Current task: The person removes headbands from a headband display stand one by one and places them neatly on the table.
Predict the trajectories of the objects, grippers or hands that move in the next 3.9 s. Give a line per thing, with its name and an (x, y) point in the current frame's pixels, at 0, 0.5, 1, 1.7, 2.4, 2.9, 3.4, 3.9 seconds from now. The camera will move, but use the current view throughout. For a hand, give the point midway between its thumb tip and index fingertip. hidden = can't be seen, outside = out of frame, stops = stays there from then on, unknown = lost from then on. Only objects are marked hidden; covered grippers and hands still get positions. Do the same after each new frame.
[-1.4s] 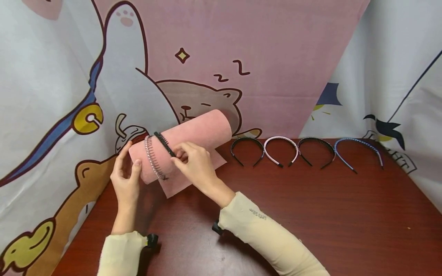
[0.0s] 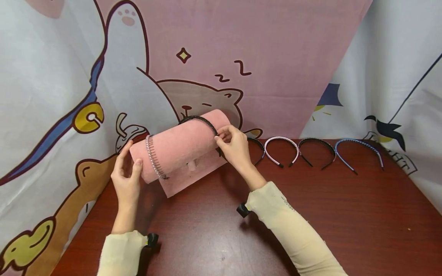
black toothed headband: (207, 124) (209, 120) (212, 117) (215, 113) (240, 121) (245, 128) (251, 147) (268, 168)
right hand: (222, 135) (226, 130) (229, 126) (234, 120) (251, 123) (263, 132) (276, 152) (285, 166)

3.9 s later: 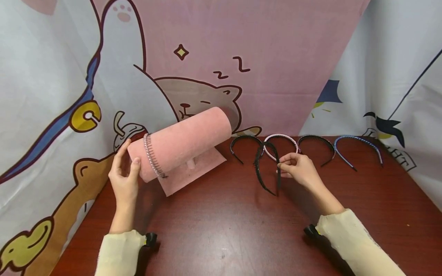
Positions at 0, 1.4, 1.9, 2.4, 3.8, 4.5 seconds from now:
black toothed headband: (267, 166) (258, 184) (252, 180) stops
pink toothed headband: (151, 156) (151, 156) (151, 156) (151, 156) (152, 158) (172, 145)
right hand: (284, 164) (282, 184) (277, 183) (270, 169) (173, 186) (186, 159)

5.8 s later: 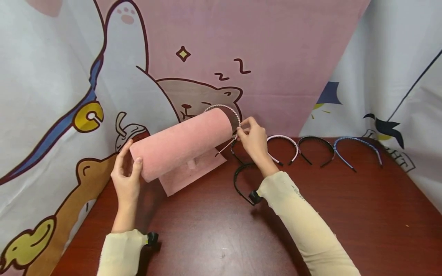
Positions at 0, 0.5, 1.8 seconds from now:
pink toothed headband: (225, 124) (247, 126) (296, 178)
right hand: (244, 125) (268, 125) (317, 167)

